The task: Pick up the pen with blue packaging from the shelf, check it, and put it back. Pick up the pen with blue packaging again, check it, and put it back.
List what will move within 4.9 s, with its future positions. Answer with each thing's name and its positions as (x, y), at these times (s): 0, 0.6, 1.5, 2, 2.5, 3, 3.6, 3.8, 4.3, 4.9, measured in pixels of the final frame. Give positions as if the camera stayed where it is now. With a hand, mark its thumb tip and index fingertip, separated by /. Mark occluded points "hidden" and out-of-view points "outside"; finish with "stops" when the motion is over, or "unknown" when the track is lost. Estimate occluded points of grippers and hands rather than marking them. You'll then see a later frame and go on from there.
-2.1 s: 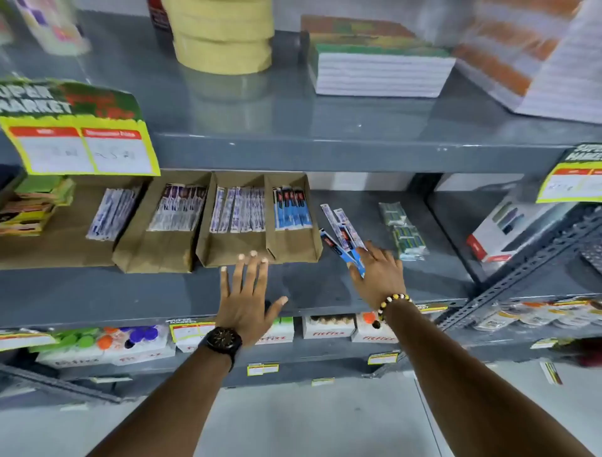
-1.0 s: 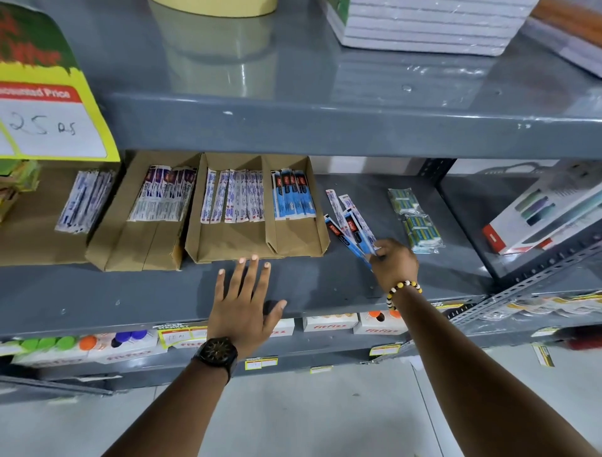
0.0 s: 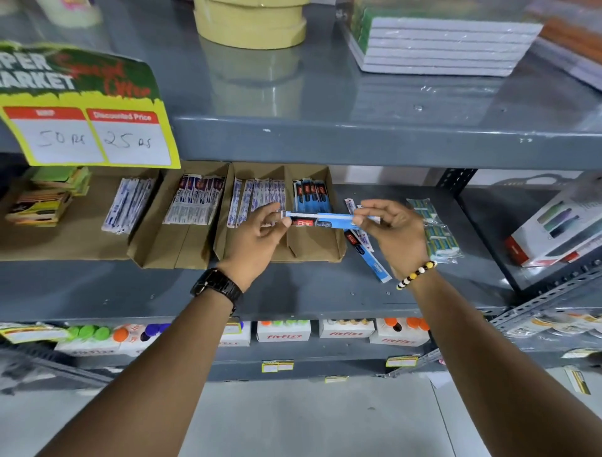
pen in blue packaging: (325, 221) (319, 217) (332, 216) (306, 203) (301, 204) stops
pen in blue packaging: (369, 256) (369, 256) (369, 256) (365, 254) (363, 253) (361, 252) (359, 224) (334, 223) (304, 229) (327, 219)
left hand: (288, 219)/(280, 203) (275, 218)/(273, 207) (284, 277)/(273, 254) (286, 290)/(272, 260) (286, 289)/(272, 260) (286, 291)/(272, 262) (288, 245)/(275, 207) (285, 231)/(275, 200) (263, 232)/(258, 223) (269, 240)/(268, 221)
right hand: (355, 219)/(363, 205) (365, 214)/(371, 201) (357, 242)/(356, 240) (324, 202)/(321, 203) (350, 229)/(339, 222) (385, 271)/(385, 275) (394, 234)/(394, 230) (371, 225)/(370, 218) (344, 226)/(343, 218) (350, 246)/(350, 243)

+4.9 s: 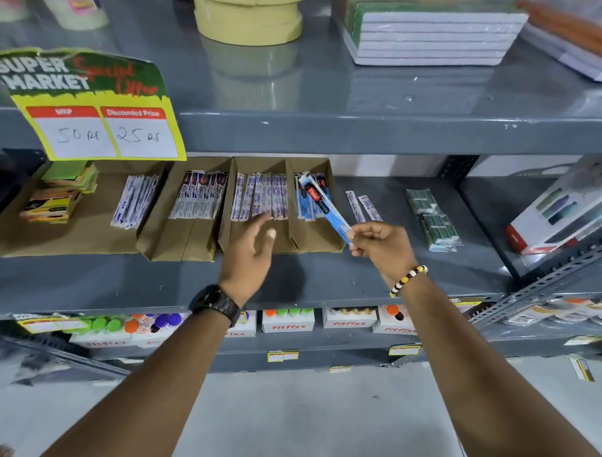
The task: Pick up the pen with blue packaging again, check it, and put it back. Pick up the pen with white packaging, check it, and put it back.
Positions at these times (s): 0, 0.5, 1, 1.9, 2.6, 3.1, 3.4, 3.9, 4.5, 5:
pen in blue packaging: (326, 209) (316, 198) (310, 203) stops
pen in white packaging: (356, 208) (356, 208) (356, 208) (362, 216) (334, 222) (308, 243) (309, 248) (303, 248) (280, 218) (253, 208)
left hand: (272, 231)/(270, 213) (286, 279)/(275, 255) (290, 282)/(276, 251) (291, 283)/(276, 249) (273, 233)/(271, 219) (263, 244)/(258, 231) (260, 250)/(258, 240) (254, 247)/(252, 237) (260, 292)/(250, 264) (259, 292)/(251, 263)
right hand: (350, 235)/(350, 233) (322, 213)/(326, 209) (347, 214)/(341, 211) (364, 235)/(369, 246) (377, 232)/(376, 222) (356, 244)/(352, 232) (355, 249)/(351, 236) (348, 254)/(346, 243) (294, 232)/(299, 226) (261, 224)/(256, 214)

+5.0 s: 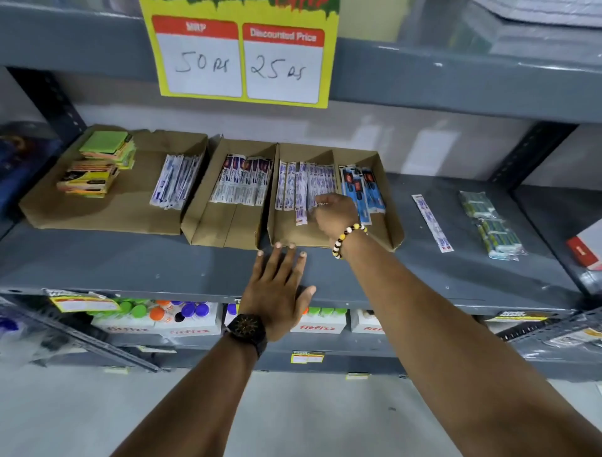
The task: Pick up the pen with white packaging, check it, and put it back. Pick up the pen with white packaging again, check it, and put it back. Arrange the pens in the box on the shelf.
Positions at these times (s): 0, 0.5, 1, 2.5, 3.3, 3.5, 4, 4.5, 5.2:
pen in white packaging: (433, 222) (433, 222) (436, 220) (373, 234) (341, 209) (327, 199) (314, 199) (319, 195) (319, 195)
left hand: (309, 288)/(299, 256) (310, 286)/(300, 258) (309, 285)/(300, 257) (330, 231)/(329, 225) (299, 277)/(287, 248) (298, 280)/(285, 250) (298, 281)/(288, 252) (300, 279)/(288, 251) (358, 230)/(357, 207)
right hand: (313, 213)/(308, 203) (438, 243)/(436, 235) (453, 244)/(454, 248) (423, 235)/(419, 230) (367, 242)/(368, 237) (333, 220)/(340, 216) (318, 218)/(321, 211) (378, 231)/(367, 226) (386, 223)/(377, 210)

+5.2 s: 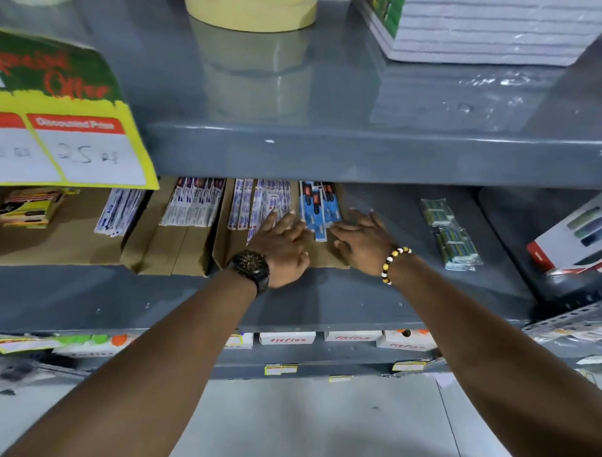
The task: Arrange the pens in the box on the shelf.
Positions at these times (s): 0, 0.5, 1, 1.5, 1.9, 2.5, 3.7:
pen in blue packaging: (318, 213) (320, 214) (322, 205) (319, 199) stops
pen in white packaging: (271, 206) (271, 206) (271, 206) (271, 206) (271, 206) (269, 223) (270, 206)
left hand: (306, 251)/(308, 226) (319, 248)/(319, 231) (317, 249)/(319, 227) (315, 243)/(316, 220) (251, 259)/(253, 231) (248, 261)/(249, 239) (254, 248)/(254, 223)
right hand: (337, 242)/(330, 227) (328, 240)/(324, 239) (329, 233)/(329, 235) (332, 230)/(330, 219) (304, 240)/(299, 224) (267, 257)/(275, 255) (270, 242)/(284, 246)

